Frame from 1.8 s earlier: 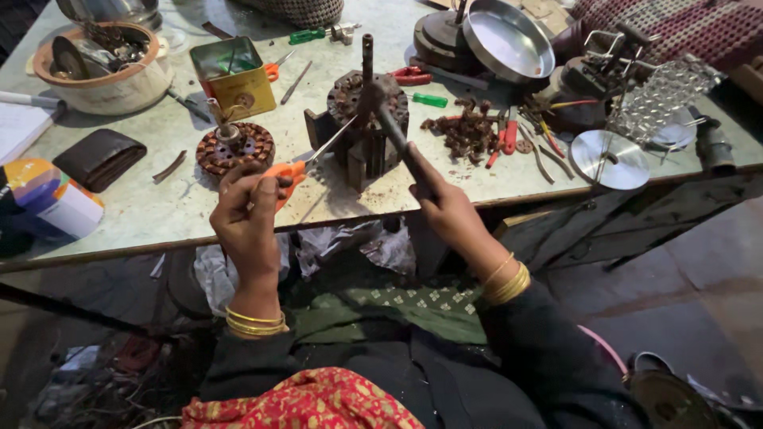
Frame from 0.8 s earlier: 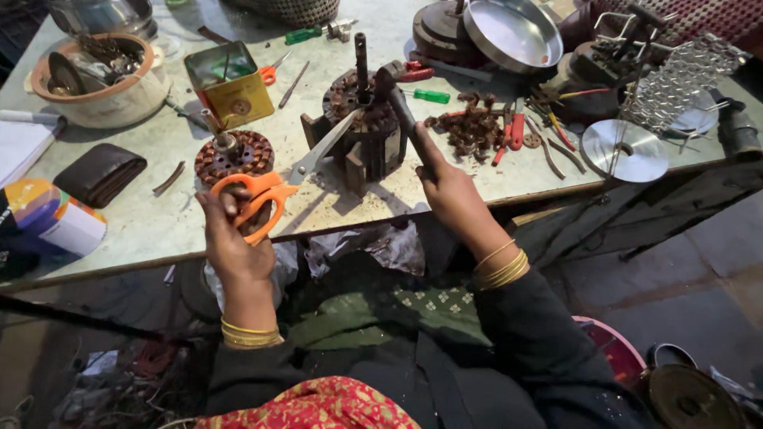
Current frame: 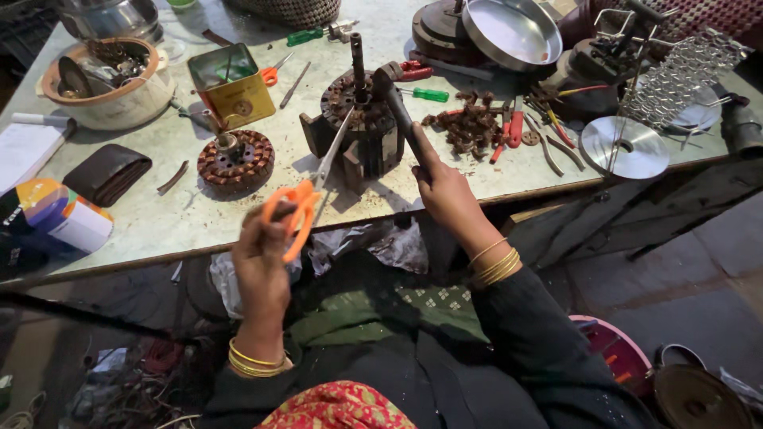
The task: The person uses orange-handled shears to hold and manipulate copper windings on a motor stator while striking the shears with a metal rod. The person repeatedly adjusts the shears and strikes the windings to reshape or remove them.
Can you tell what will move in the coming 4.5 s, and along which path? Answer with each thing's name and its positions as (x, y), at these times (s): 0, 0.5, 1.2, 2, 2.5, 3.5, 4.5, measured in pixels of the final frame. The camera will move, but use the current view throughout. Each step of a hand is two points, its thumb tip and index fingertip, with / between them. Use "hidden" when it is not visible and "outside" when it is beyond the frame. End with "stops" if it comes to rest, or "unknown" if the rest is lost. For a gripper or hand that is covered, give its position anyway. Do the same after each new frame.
orange-handled scissors: (314, 188) (265, 206) (349, 205) (337, 197) (338, 195) (359, 180) (342, 198)
metal claw hammer: (404, 122) (402, 125) (414, 120) (404, 119) (405, 118) (410, 116) (390, 109)
left hand: (275, 225)/(283, 202) (157, 249)/(189, 217) (365, 271)/(350, 242) (343, 260)/(347, 232) (351, 253)/(349, 225) (381, 253)/(377, 227) (337, 241)/(337, 228)
right hand: (415, 174)/(419, 123) (412, 177)/(416, 128) (419, 165)/(425, 119) (418, 168)/(419, 119) (417, 168)/(418, 120) (422, 168)/(425, 117) (401, 147)/(398, 110)

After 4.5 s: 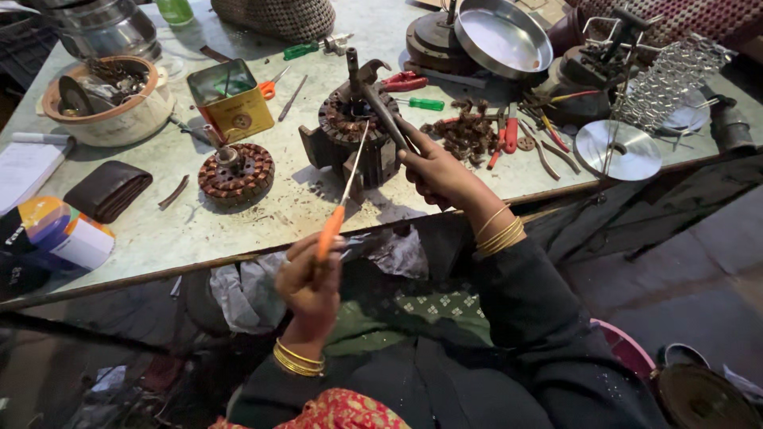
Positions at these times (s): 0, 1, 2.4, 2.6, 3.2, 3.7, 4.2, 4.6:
orange-handled scissors: (341, 207) (356, 198) (310, 203) (345, 200) (353, 201) (358, 167) (344, 197) (316, 194)
left hand: (337, 249)/(337, 237) (387, 276)/(386, 250) (233, 236)/(260, 230) (361, 261)/(350, 245) (369, 277)/(374, 256) (375, 234)/(375, 205) (343, 239)/(342, 237) (233, 231)/(256, 221)

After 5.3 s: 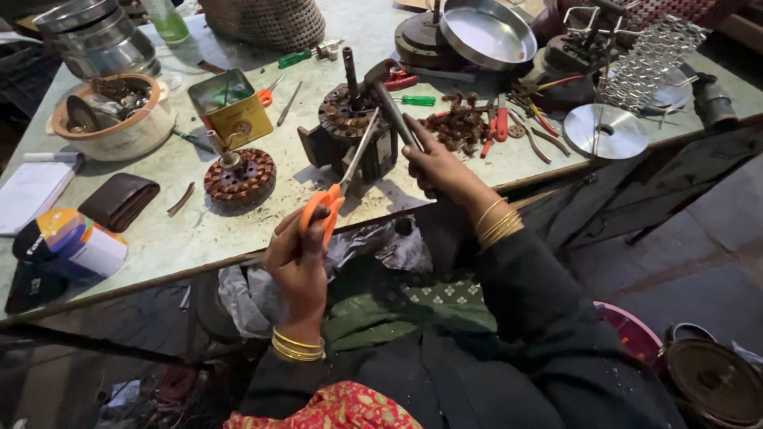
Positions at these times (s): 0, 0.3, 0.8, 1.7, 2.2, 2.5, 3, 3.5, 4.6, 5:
orange-handled scissors: (340, 191) (348, 182) (369, 181) (305, 181) (289, 187) (330, 197) (316, 194) (338, 191) (322, 191) (319, 189)
metal claw hammer: (398, 122) (397, 125) (394, 122) (395, 102) (380, 123) (386, 126) (398, 107) (376, 116) stops
left hand: (316, 225)/(319, 212) (333, 215)/(327, 197) (384, 215)/(366, 200) (263, 200)/(264, 188) (227, 204)/(232, 197) (324, 243)/(314, 233) (284, 231)/(282, 216) (339, 243)/(333, 222) (289, 234)/(298, 226) (268, 227)/(282, 224)
right hand: (403, 152)/(404, 118) (401, 157)/(403, 122) (401, 160)/(407, 123) (396, 133)/(401, 98) (378, 163)/(386, 124) (388, 161)/(395, 128) (404, 144)/(407, 101) (395, 151)/(386, 118) stops

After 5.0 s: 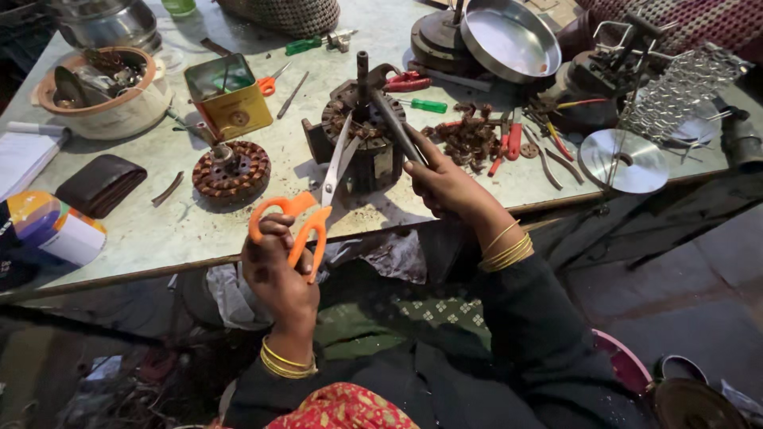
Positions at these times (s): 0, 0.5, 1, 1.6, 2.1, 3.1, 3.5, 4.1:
orange-handled scissors: (324, 198) (323, 198) (333, 195) (317, 197) (307, 200) (308, 189) stops
metal claw hammer: (395, 124) (397, 126) (395, 128) (393, 129) (420, 137) (498, 89) (469, 85) (481, 92)
left hand: (265, 235)/(281, 231) (291, 232)/(289, 221) (338, 249)/(318, 231) (271, 223)/(281, 206) (252, 225)/(271, 223) (236, 208)/(261, 215) (242, 212)/(263, 209) (273, 211)/(262, 196)
right hand: (405, 167)/(405, 129) (406, 167)/(406, 128) (404, 172)/(405, 133) (395, 169)/(399, 127) (418, 191)/(435, 134) (463, 165)/(496, 102) (467, 160)/(488, 87) (459, 166)/(482, 106)

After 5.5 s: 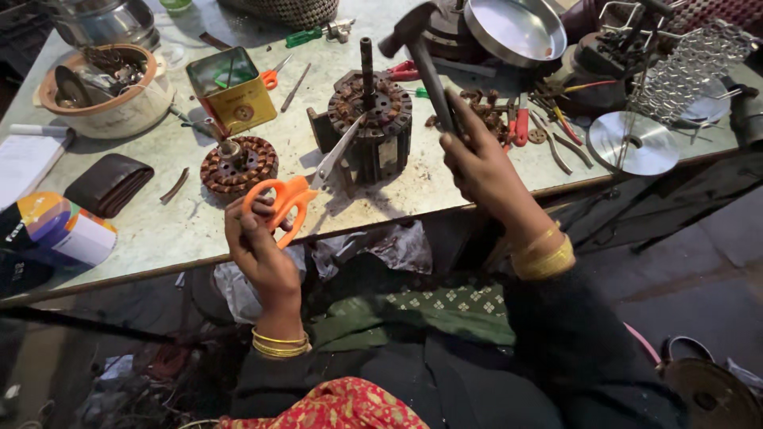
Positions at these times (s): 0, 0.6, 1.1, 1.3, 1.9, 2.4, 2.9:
orange-handled scissors: (314, 182) (304, 188) (324, 188) (333, 194) (305, 192) (302, 171) (307, 184)
metal claw hammer: (432, 81) (403, 94) (397, 93) (400, 93) stops
left hand: (244, 216)/(266, 210) (223, 225)/(244, 216) (293, 230)/(286, 219) (339, 246)/(325, 235) (266, 226)/(268, 226) (241, 203)/(249, 192) (213, 224)/(243, 226)
right hand: (442, 144)/(446, 99) (417, 139)/(417, 90) (420, 146)/(413, 94) (420, 144)/(414, 94) (421, 145)/(415, 94) stops

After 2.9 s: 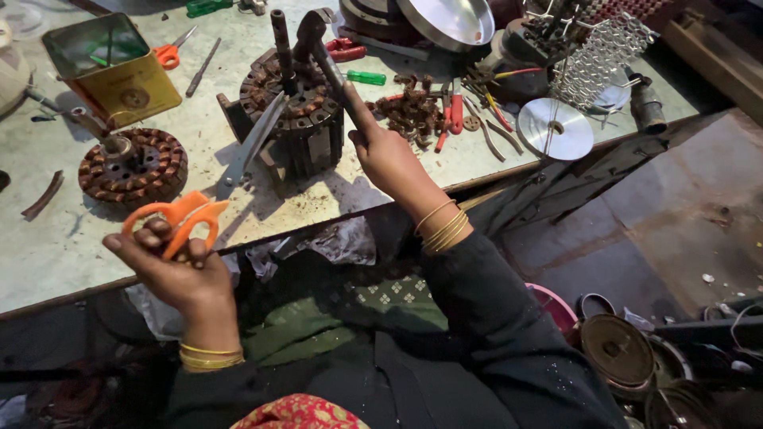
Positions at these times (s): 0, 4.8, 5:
orange-handled scissors: (227, 185) hidden (230, 132)
metal claw hammer: (333, 75) (377, 307) (372, 309)
right hand: (354, 137)/(352, 80) (404, 333)/(412, 319) (400, 335)/(408, 321)

